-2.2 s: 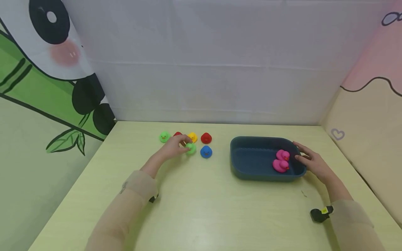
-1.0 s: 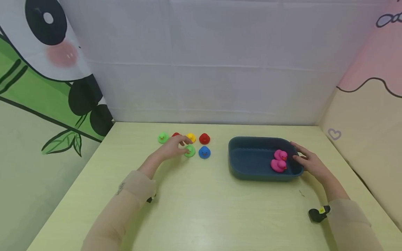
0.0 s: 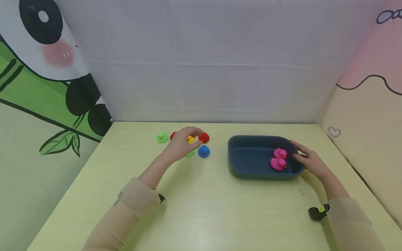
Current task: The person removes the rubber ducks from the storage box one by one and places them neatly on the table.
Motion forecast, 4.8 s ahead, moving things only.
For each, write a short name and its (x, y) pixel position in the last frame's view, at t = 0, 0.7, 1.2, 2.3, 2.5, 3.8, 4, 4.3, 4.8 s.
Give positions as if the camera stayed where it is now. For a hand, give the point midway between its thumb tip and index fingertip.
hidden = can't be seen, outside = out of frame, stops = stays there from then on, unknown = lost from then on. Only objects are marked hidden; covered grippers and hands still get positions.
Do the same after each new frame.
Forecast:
left hand: (197, 138) (210, 144) (226, 146) (258, 156) (264, 157) (277, 163) (277, 166) (275, 169) (274, 170)

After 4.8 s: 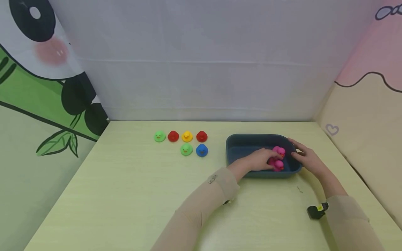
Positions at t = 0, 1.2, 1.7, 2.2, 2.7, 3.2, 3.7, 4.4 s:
pink rubber duck: (276, 165) (271, 162) (268, 158) (265, 156) (258, 155) (249, 154) (241, 153) (212, 146)
left hand: (273, 164) (268, 159) (266, 156) (264, 155) (256, 154) (246, 153) (235, 150) (204, 146)

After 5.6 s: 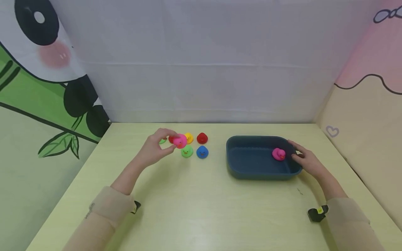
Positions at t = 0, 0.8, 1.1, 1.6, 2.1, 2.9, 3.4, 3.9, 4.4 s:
pink rubber duck: (180, 141) (172, 145) (170, 147) (172, 150) stops
left hand: (172, 142) (167, 144) (166, 146) (167, 148) (167, 149) (167, 148) (169, 146) (175, 142) (183, 141)

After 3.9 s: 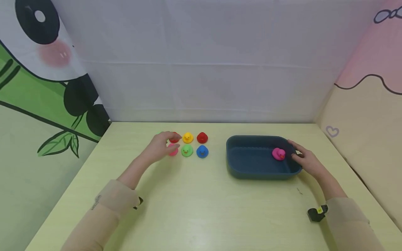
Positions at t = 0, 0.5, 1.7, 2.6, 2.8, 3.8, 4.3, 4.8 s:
left hand: (175, 142) (183, 140) (219, 144) (247, 146) (253, 147) (268, 150) (273, 152) (276, 156)

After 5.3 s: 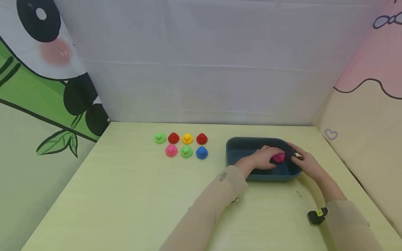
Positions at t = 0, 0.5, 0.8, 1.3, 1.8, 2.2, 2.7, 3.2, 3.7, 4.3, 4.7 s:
pink rubber duck: (279, 158) (278, 159) (278, 160) (276, 164) (272, 166) (267, 164) (261, 161) (255, 155) (250, 151) (239, 149) (227, 145)
left hand: (274, 159) (272, 160) (272, 161) (273, 164) (268, 166) (264, 164) (258, 161) (252, 155) (248, 152) (236, 151) (224, 146)

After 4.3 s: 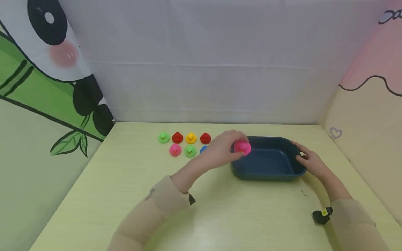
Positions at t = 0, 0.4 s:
pink rubber duck: (242, 147) (231, 143)
left hand: (239, 149) (227, 144)

